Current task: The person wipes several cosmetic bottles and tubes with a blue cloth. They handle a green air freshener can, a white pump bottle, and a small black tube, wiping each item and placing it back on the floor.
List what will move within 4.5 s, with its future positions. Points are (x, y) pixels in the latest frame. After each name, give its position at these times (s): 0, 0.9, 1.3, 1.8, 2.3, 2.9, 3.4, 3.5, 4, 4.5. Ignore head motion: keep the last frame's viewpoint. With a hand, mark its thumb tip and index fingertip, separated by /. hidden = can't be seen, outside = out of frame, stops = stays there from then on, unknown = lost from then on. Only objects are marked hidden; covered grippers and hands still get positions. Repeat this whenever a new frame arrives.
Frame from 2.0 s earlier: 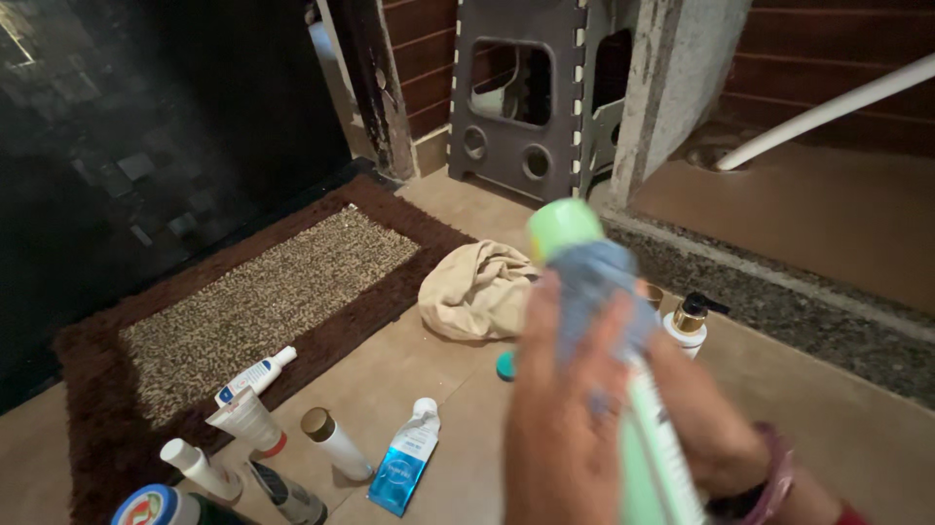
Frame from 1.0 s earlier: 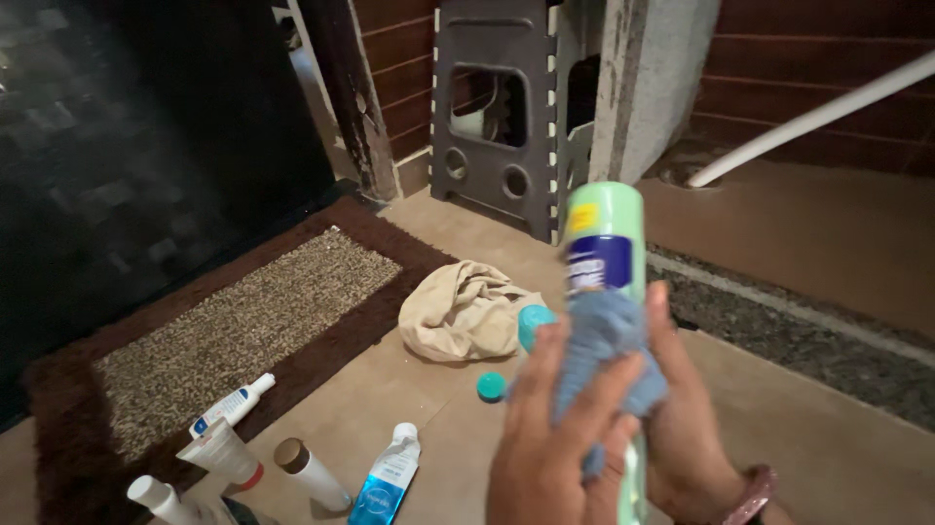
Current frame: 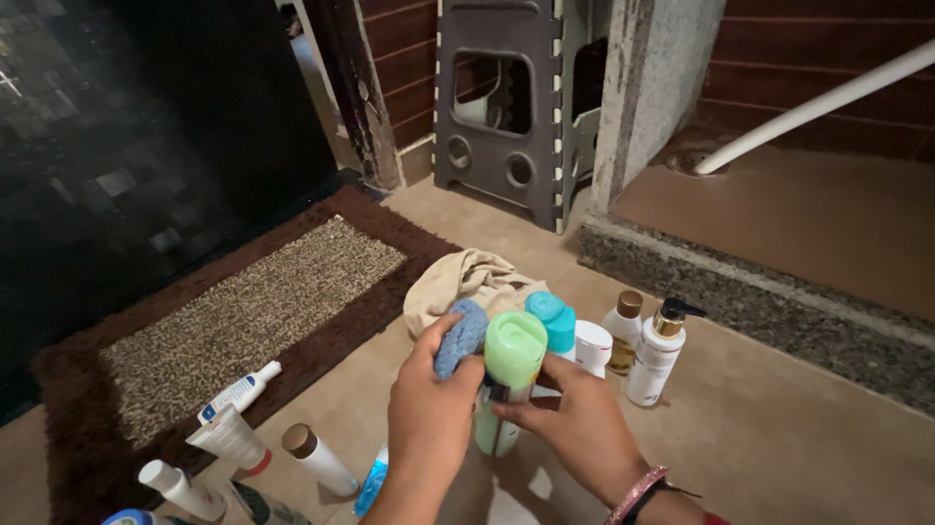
blue cloth: (460, 337) (448, 327) (370, 285) (312, 307) (294, 301) (278, 297) (189, 224) (284, 222) (304, 254) (15, 219)
green air freshener can: (507, 382) (498, 389) (441, 382) stops
white lotion bottle with gold cap: (321, 461) (321, 461) (321, 461) (321, 461) (321, 461) (317, 471) (335, 277) (371, 214) (327, 175) (59, 257)
left hand: (476, 354)/(460, 319) (463, 348)/(444, 311) (391, 307)/(369, 264) (320, 331)/(302, 295) (306, 323)/(283, 286) (286, 317)/(265, 281) (217, 254)/(176, 197) (307, 267)/(260, 195) (381, 330)/(337, 224) (42, 284)/(78, 209)
right hand: (500, 409)/(505, 356) (492, 406)/(523, 325) (460, 419)/(473, 327) (392, 438)/(386, 387) (349, 454)/(351, 422) (301, 466)/(325, 423) (354, 220)/(345, 226) (363, 147)/(325, 175) (338, 61)/(279, 118) outside/(99, 209)

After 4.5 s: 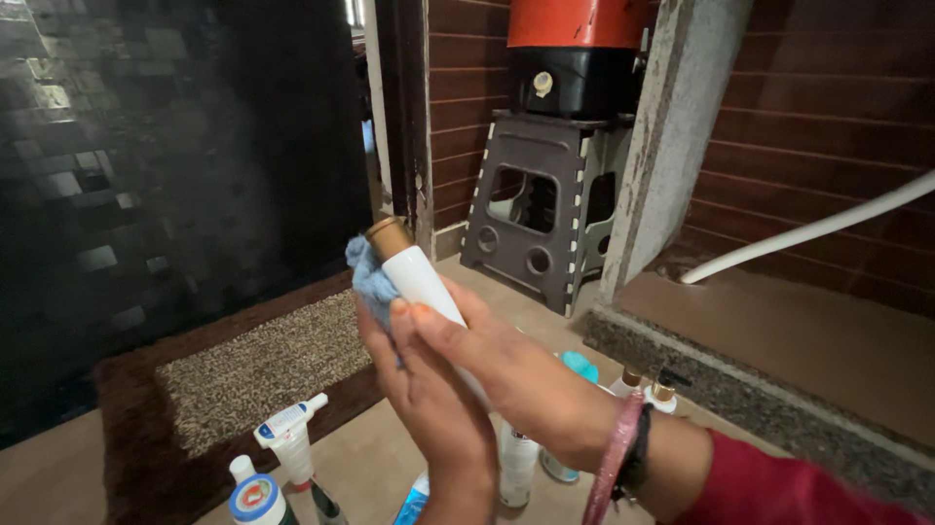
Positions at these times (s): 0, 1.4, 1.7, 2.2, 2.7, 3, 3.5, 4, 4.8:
blue cloth: (371, 280) (409, 304) (428, 317) (371, 272) (375, 286) (463, 281) (488, 312) (449, 308) (471, 335)
white lotion bottle with gold cap: (430, 302) (445, 296) (436, 278) (424, 341) (452, 367) (483, 311) (494, 285) (485, 305) (482, 288)
left hand: (399, 313)/(377, 276) (427, 330)/(438, 294) (457, 349)/(426, 312) (375, 323)/(363, 264) (391, 325)/(374, 276) (483, 337)/(458, 281) (491, 342)/(465, 294) (456, 337)/(476, 307) (488, 342)/(472, 312)
right hand: (430, 309)/(406, 280) (452, 318)/(432, 271) (456, 283)/(434, 283) (443, 344)/(408, 352) (467, 327)/(437, 375) (508, 291)/(475, 331) (504, 278)/(487, 245) (450, 320)/(474, 241) (469, 298)/(465, 258)

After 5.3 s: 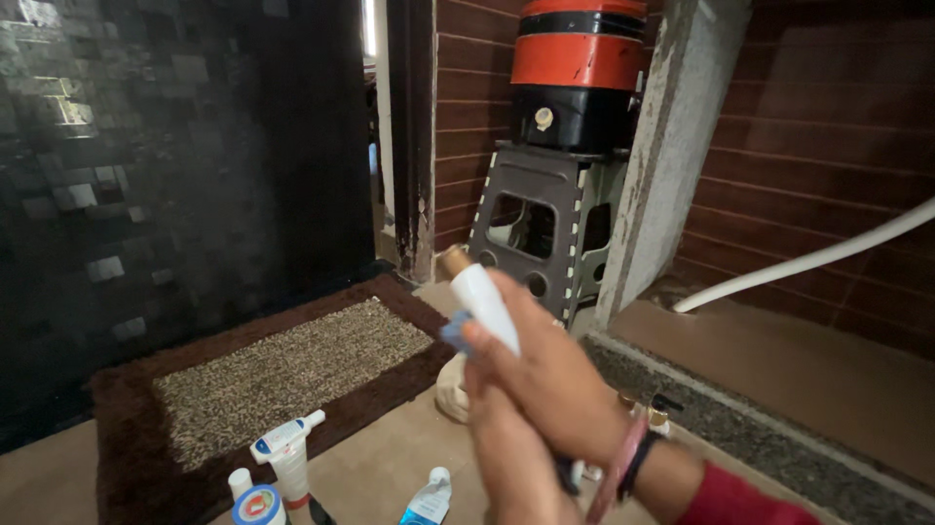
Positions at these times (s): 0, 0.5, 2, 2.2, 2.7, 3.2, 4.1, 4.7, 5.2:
blue cloth: (457, 331) (471, 319) (482, 361) (517, 355) (557, 379) (557, 316) (524, 337) (496, 342) (485, 356)
white lotion bottle with gold cap: (489, 314) (525, 342) (502, 322) (523, 283) (550, 286) (577, 258) (570, 285) (567, 289) (543, 264)
left hand: (477, 354)/(503, 331) (472, 323)/(466, 300) (455, 341)/(469, 318) (506, 326)/(511, 313) (558, 333)/(558, 316) (604, 366)/(568, 306) (530, 343)/(513, 331) (501, 337)/(482, 323) (452, 326)/(455, 307)
right hand: (471, 332)/(476, 284) (541, 325)/(507, 309) (486, 306)/(485, 283) (512, 264)/(522, 250) (517, 288)/(533, 257) (574, 228)/(549, 237) (574, 246)/(556, 257) (567, 239)/(555, 247) (550, 205)/(535, 220)

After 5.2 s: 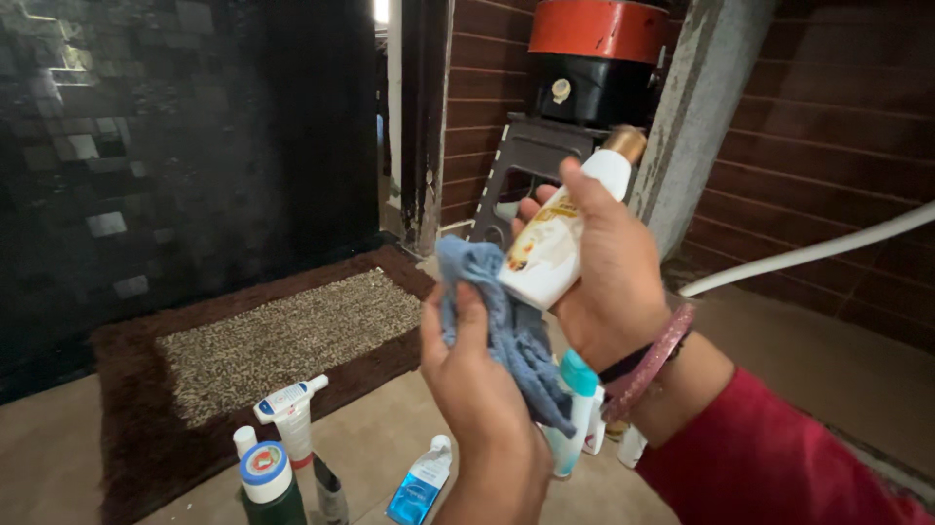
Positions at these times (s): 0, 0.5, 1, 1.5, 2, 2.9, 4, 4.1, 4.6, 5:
blue cloth: (500, 321) (556, 282) (538, 271) (537, 283) (399, 258) (494, 269) (426, 273) (427, 287) (411, 272) (493, 298)
white lotion bottle with gold cap: (565, 227) (551, 238) (545, 219) (539, 223) (442, 295) (514, 261) (500, 340) (495, 339) (487, 338) (529, 249)
left hand: (467, 288)/(469, 269) (566, 318)/(560, 281) (556, 302)/(541, 272) (563, 321)/(543, 277) (409, 279)/(397, 239) (519, 285)/(501, 255) (420, 256)/(440, 248) (434, 257)/(428, 244) (386, 248)/(431, 244) (495, 277)/(484, 253)
right hand: (579, 164)/(559, 181) (568, 202)/(532, 230) (562, 186)/(527, 211) (562, 166)/(499, 207) (461, 337)/(459, 270) (520, 253)/(510, 202) (478, 363)/(469, 339) (468, 386)/(470, 333) (468, 388)/(487, 323) (521, 250)/(529, 274)

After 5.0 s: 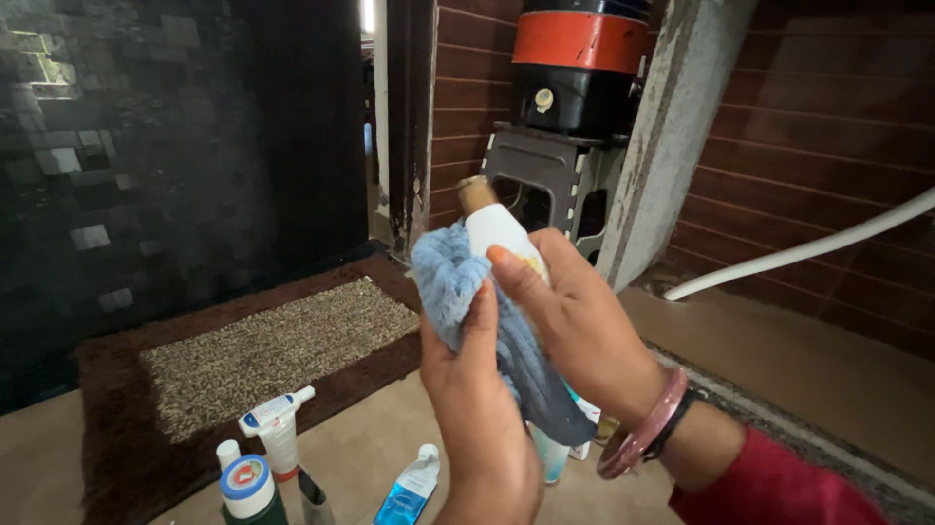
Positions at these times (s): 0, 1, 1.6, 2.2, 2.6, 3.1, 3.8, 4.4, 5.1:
blue cloth: (475, 306) (463, 299) (494, 271) (506, 311) (536, 348) (554, 273) (544, 336) (528, 334) (548, 343)
white lotion bottle with gold cap: (510, 258) (514, 267) (506, 248) (515, 257) (550, 257) (555, 229) (539, 247) (534, 256) (555, 248)
left hand: (475, 286)/(466, 262) (490, 304)/(475, 252) (524, 305)/(495, 240) (506, 293)/(501, 278) (522, 293)/(537, 285) (600, 312)/(579, 246) (543, 315)/(500, 273) (506, 289)/(479, 277) (539, 302)/(514, 277)
right hand: (502, 259)/(511, 282) (509, 218)/(467, 251) (527, 251)/(503, 259) (536, 235)/(510, 241) (559, 220)/(506, 234) (585, 213)/(538, 219) (523, 229)/(508, 221) (546, 219)/(496, 232) (580, 196)/(531, 213)

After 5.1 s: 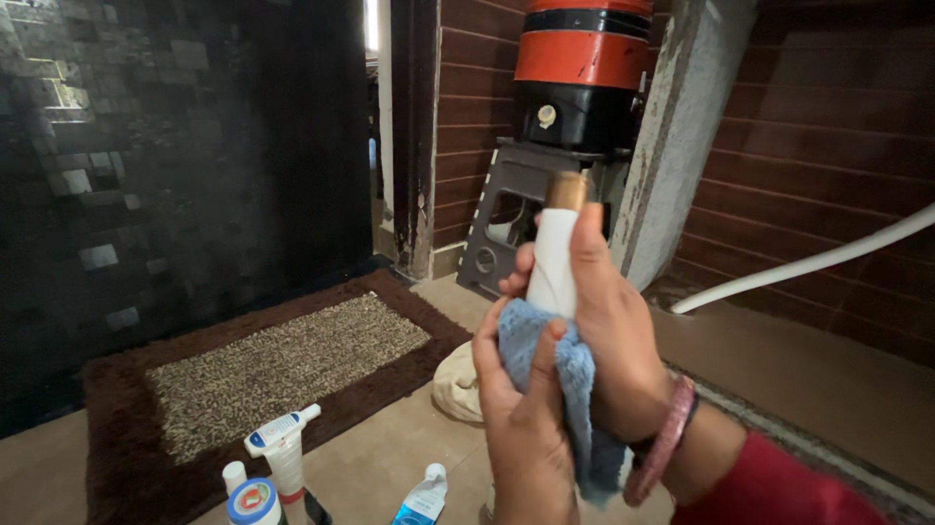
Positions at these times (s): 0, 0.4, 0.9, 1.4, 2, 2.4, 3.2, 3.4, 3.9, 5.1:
blue cloth: (552, 365) (497, 371) (547, 371) (514, 346) (574, 365) (516, 351) (518, 337) (529, 353) (582, 481) (560, 272)
white lotion bottle with gold cap: (557, 270) (549, 362) (520, 303) (553, 363) (561, 290) (558, 323) (589, 286) (601, 274) (556, 358) (584, 278)
left hand: (542, 323)/(516, 297) (500, 339)/(514, 330) (533, 355)/(494, 306) (510, 321)/(501, 296) (586, 337)/(522, 296) (499, 310)/(514, 311) (558, 340)/(495, 299) (568, 360)/(504, 308) (496, 340)/(549, 328) (599, 339)/(592, 277)
right hand: (581, 219)/(532, 235) (569, 285)/(511, 305) (535, 280)/(496, 303) (533, 292)/(519, 308) (552, 254)/(554, 236) (531, 275)/(488, 279) (639, 219)/(621, 231) (649, 203)/(647, 207) (543, 266)/(522, 284) (589, 209)/(537, 221)

